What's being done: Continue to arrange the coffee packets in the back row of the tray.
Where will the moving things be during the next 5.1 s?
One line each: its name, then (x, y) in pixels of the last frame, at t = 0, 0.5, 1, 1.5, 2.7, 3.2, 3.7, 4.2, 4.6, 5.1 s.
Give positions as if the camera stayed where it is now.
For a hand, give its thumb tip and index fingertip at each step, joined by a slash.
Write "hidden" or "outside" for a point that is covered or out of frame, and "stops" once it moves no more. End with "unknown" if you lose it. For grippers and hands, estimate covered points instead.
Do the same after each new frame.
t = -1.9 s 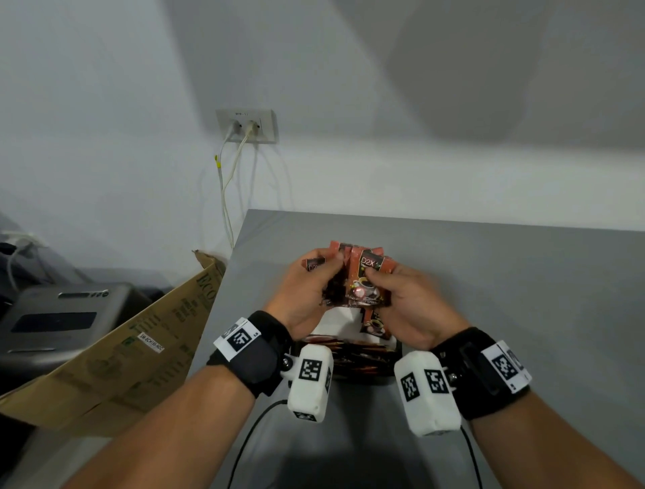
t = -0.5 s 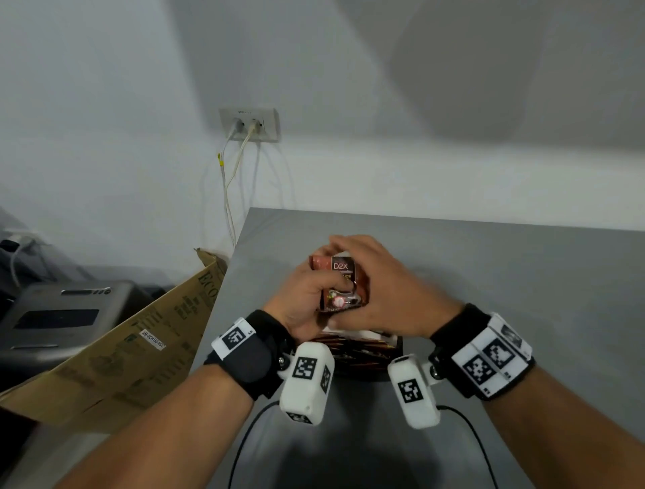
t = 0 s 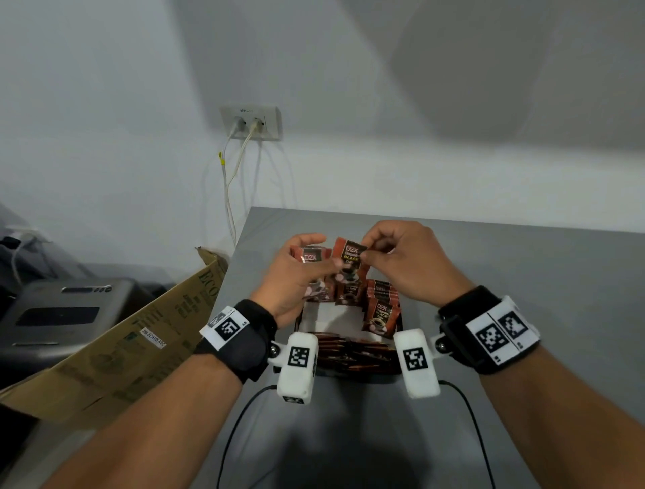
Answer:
bunch of red-and-black coffee packets: (319, 274) (295, 283) (298, 286) (310, 290) (305, 287) (307, 285) (330, 281) (298, 278) (300, 279) (325, 280)
left hand: (343, 266)/(327, 240) (306, 275)/(301, 257) (309, 279)/(305, 262) (316, 295)/(315, 266) (315, 282)/(313, 266) (315, 284)/(314, 267) (340, 293)/(337, 269) (310, 277)/(306, 263) (313, 279)/(310, 265) (335, 286)/(332, 261)
right hand: (362, 254)/(362, 253) (354, 283)/(352, 290) (357, 282)/(359, 287) (354, 281)/(355, 274) (358, 286)/(362, 287) (359, 282)/(362, 286) (341, 270)/(334, 263) (354, 290)/(343, 291) (357, 288)/(349, 287) (344, 268)/(336, 261)

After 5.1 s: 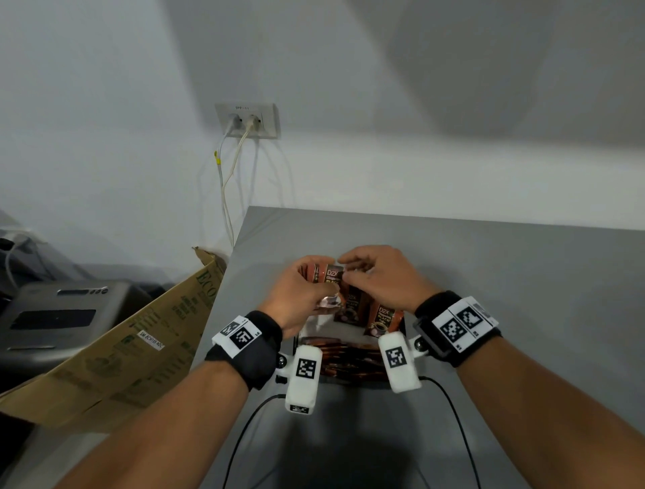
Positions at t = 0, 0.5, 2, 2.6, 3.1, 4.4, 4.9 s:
bunch of red-and-black coffee packets: (326, 285) (299, 283) (295, 281) (299, 284) (302, 286) (270, 281) (275, 280)
left hand: (336, 292)/(333, 265) (313, 285)/(310, 273) (303, 288)/(306, 271) (310, 296)/(312, 279) (311, 297)/(315, 281) (283, 287)/(288, 273) (285, 288)/(291, 274)
right hand: (346, 273)/(337, 265) (359, 297)/(353, 298) (365, 300)/(356, 301) (360, 295)/(354, 297) (361, 300)/(354, 296) (332, 281)/(326, 285) (330, 279)/(324, 284)

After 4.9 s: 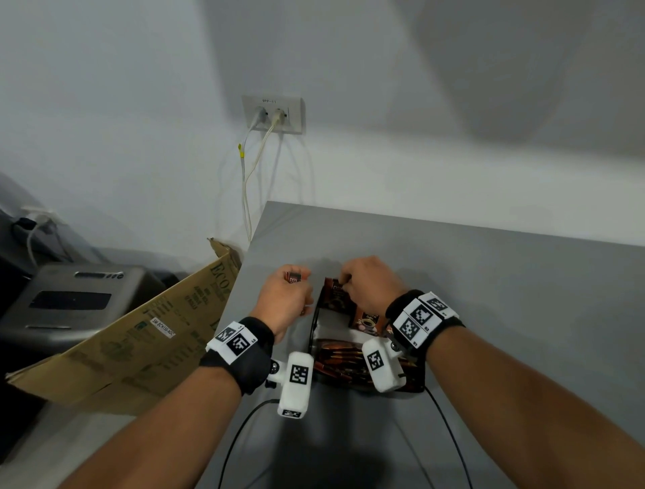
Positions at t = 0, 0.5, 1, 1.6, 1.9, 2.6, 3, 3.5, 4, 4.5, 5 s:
bunch of red-and-black coffee packets: (293, 279) (318, 286) (296, 289) (302, 290) (308, 292) hidden hidden hidden hidden hidden hidden
bunch of orange-and-black coffee packets: hidden hidden hidden hidden hidden hidden hidden (361, 360) (365, 355) (368, 345) (349, 318)
left hand: (303, 288)/(310, 274) (332, 299)/(324, 268) (299, 282)/(306, 273) (307, 288)/(312, 278) (315, 293)/(311, 279) (299, 292)/(304, 275) (301, 293)/(305, 280) (348, 362)/(354, 328) (350, 354)/(361, 332) (349, 354)/(362, 338) (351, 330)/(355, 311)
right hand: (349, 282)/(342, 286) (335, 276)/(327, 269) (350, 290)/(346, 294) (349, 287)/(348, 291) (345, 290)/(346, 290) (348, 294)/(343, 295) (348, 294)/(341, 295) (380, 329)/(371, 322) (389, 357)/(381, 348) (387, 348)/(385, 342) (379, 353)/(375, 338)

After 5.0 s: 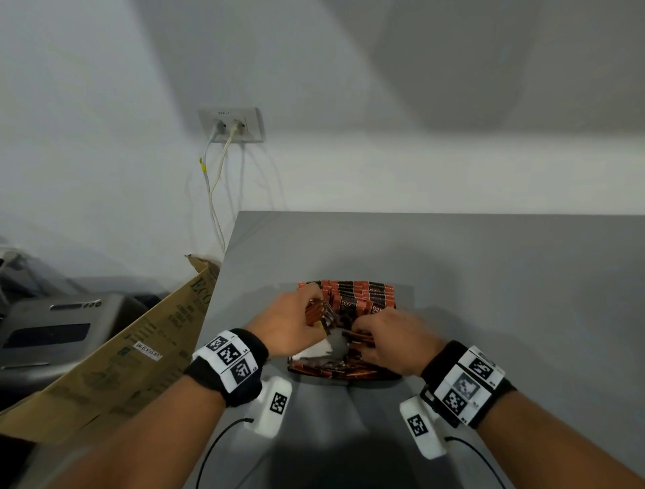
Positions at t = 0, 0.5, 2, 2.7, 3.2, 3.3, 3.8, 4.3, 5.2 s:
bunch of orange-and-black coffee packets: (321, 316) (288, 320) (327, 313) (318, 303) (315, 302) (315, 302) (330, 316) (319, 296) (317, 301)
stack of red-and-black coffee packets: hidden hidden hidden (355, 260) (369, 281) (365, 285) (361, 271) (365, 289) (382, 271)
left hand: (325, 327)/(327, 308) (295, 320)/(300, 292) (341, 296)/(351, 283) (323, 291)/(331, 261) (325, 288)/(332, 263) (341, 274)/(339, 266) (354, 292)/(353, 294) (337, 282)/(337, 260) (331, 281)/(336, 275)
right hand: (355, 346)/(351, 332) (360, 336)/(356, 329) (325, 339)/(306, 276) (368, 261)/(375, 261) (358, 301)/(376, 255) (362, 309)/(371, 251) (359, 268)/(364, 245) (356, 291)/(353, 279) (369, 274)/(376, 262)

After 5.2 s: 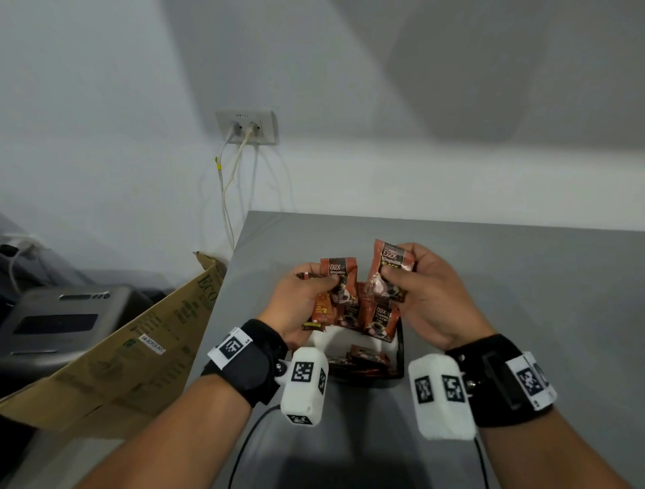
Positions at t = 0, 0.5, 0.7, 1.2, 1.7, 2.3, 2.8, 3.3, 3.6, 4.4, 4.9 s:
stack of red-and-black coffee packets: (389, 270) (385, 269) (365, 292) (375, 291) (375, 276) (368, 294) (374, 284) (368, 282) (381, 284) (390, 257) (387, 264)
left hand: (338, 279)/(343, 274) (338, 295)/(343, 265) (346, 289)/(345, 263) (329, 285)/(328, 257) (331, 285)/(336, 260) (340, 283)/(343, 258) (334, 280)/(337, 265) (340, 278)/(340, 254) (325, 276)/(329, 253) (332, 286)/(322, 276) (330, 288)/(337, 264)
right hand: (376, 273)/(383, 261) (379, 265)/(378, 255) (356, 291)/(351, 276) (363, 303)/(353, 287) (371, 276)/(363, 265) (360, 294)/(350, 280) (366, 289)/(353, 280) (365, 278)/(354, 267) (376, 279)/(363, 269) (386, 252)/(374, 245) (389, 259)/(374, 254)

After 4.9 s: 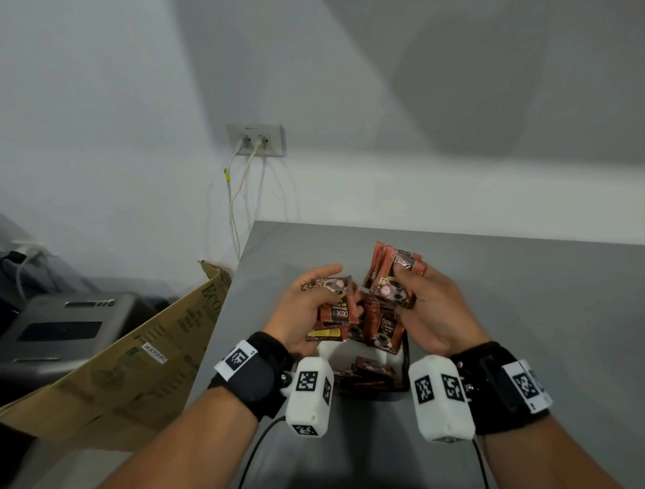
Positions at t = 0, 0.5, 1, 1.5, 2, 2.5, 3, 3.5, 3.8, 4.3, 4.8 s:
bunch of orange-and-black coffee packets: (332, 308) (338, 305) (333, 308) (327, 298) (325, 309) (325, 309) (329, 310) (337, 286) (319, 306) (346, 302) (345, 311)
stack of red-and-black coffee packets: (393, 275) (379, 292) (372, 285) (367, 308) (379, 294) (387, 292) (379, 285) (377, 288) (380, 284) hidden hidden
left hand: (336, 299)/(344, 274) (351, 312)/(357, 294) (359, 304)/(359, 281) (344, 295)/(343, 265) (341, 307)/(340, 288) (333, 296)/(339, 291) (344, 271)/(359, 290) (341, 290)/(341, 273) (316, 290)/(334, 270) (345, 271)/(366, 282) (358, 288)/(373, 285)
right hand: (395, 270)/(380, 265) (373, 282)/(361, 278) (373, 276)/(357, 272) (363, 299)/(347, 292) (378, 283)/(362, 280) (387, 285)/(371, 281) (379, 277)/(371, 267) (373, 280)/(364, 271) (380, 277)/(372, 266) (355, 290)/(342, 282) (350, 286)/(357, 251)

